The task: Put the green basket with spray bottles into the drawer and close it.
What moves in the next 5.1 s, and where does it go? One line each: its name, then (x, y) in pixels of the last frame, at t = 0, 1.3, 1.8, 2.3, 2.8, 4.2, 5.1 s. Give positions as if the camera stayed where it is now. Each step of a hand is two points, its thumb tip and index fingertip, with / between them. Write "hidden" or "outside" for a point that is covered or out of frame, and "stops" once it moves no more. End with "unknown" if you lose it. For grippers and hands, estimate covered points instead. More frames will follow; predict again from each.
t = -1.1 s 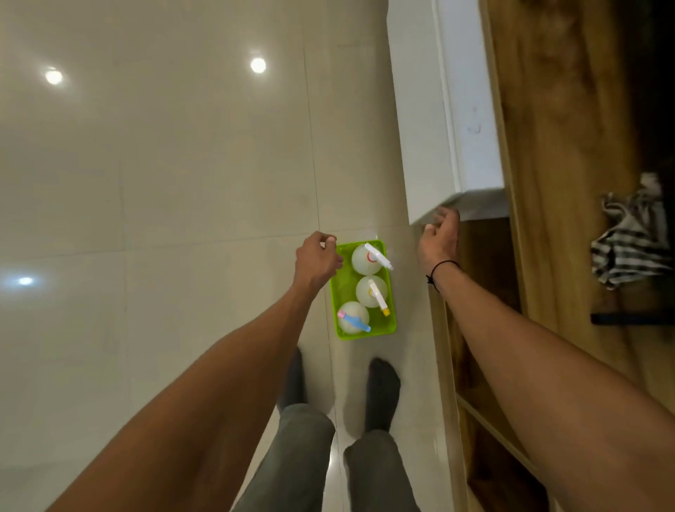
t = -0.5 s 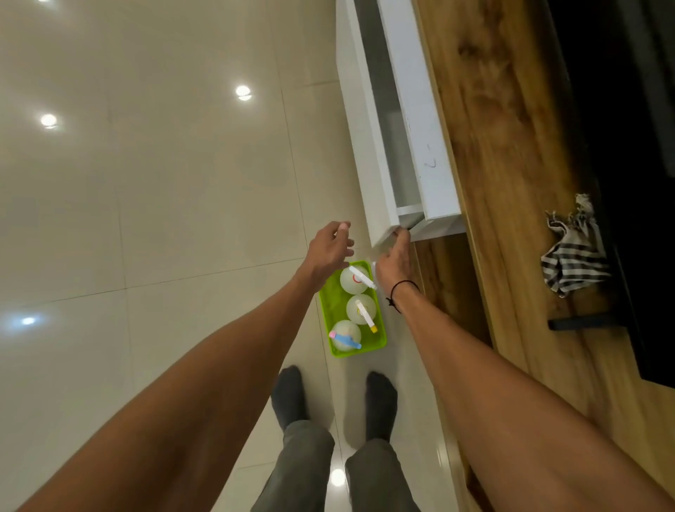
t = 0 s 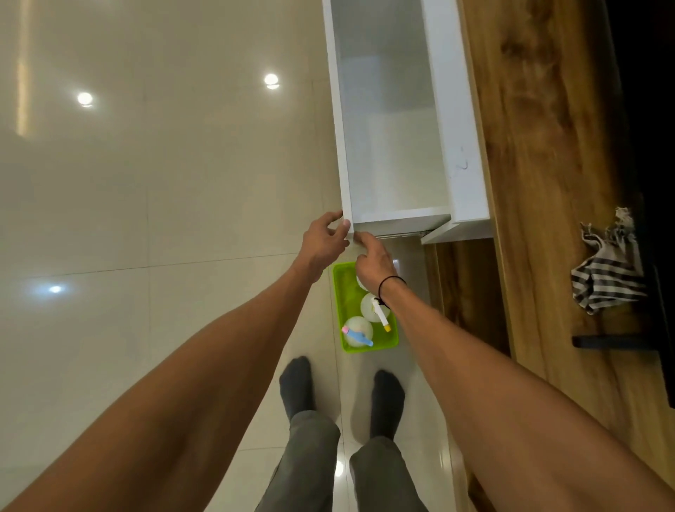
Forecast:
green basket with spray bottles: (365, 307) (365, 307) (365, 307) (365, 306) (364, 309) (370, 149) (353, 140)
white drawer: (388, 121) (354, 137) stops
left hand: (346, 221)/(340, 214) (295, 257)/(323, 283) (327, 273)/(327, 285) (337, 286)/(336, 297) (334, 285)/(335, 296) (307, 98)/(341, 135) (311, 102)/(324, 131)
right hand: (369, 262)/(356, 236) (354, 253)/(357, 249) (401, 258)/(406, 268) (397, 273)/(392, 279) (401, 276)/(390, 282) (437, 76)/(409, 116) (397, 89)/(382, 119)

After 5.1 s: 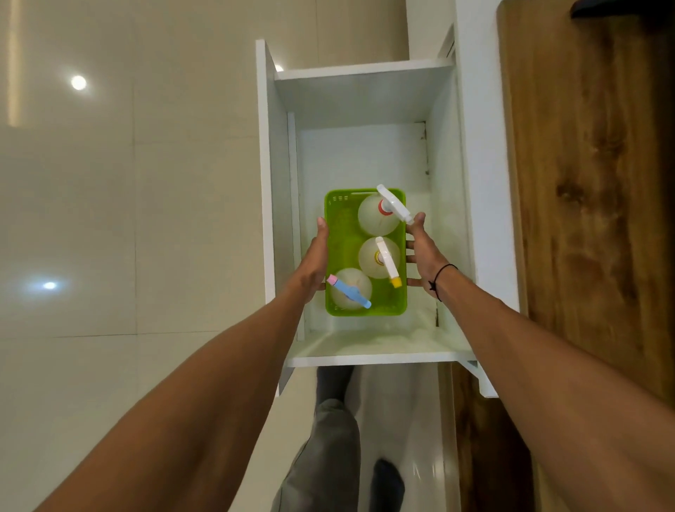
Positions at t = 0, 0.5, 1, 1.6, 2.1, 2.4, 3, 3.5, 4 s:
green basket with spray bottles: (366, 252) (362, 251) (443, 251) (443, 251) (443, 251) (443, 251) (443, 251) hidden hidden
white drawer: (364, 211) (364, 211) (364, 211) (372, 212) (402, 208) (414, 206) (436, 203) (465, 203) (490, 249)
left hand: (319, 217)/(333, 232) (319, 222)/(333, 236) (271, 220)/(271, 223) (294, 269)/(300, 255) (360, 264)/(357, 247) (385, 281)/(387, 281) (425, 289)/(426, 302) (463, 292)/(460, 300) (476, 351)/(470, 350)
right hand: (422, 210)/(401, 224) (413, 215)/(397, 227) (408, 257)/(406, 268) (394, 354)/(386, 346) (379, 361)/(361, 329) (394, 373)/(385, 331) (419, 377)/(419, 327) (444, 382)/(443, 341) (466, 432)/(473, 401)

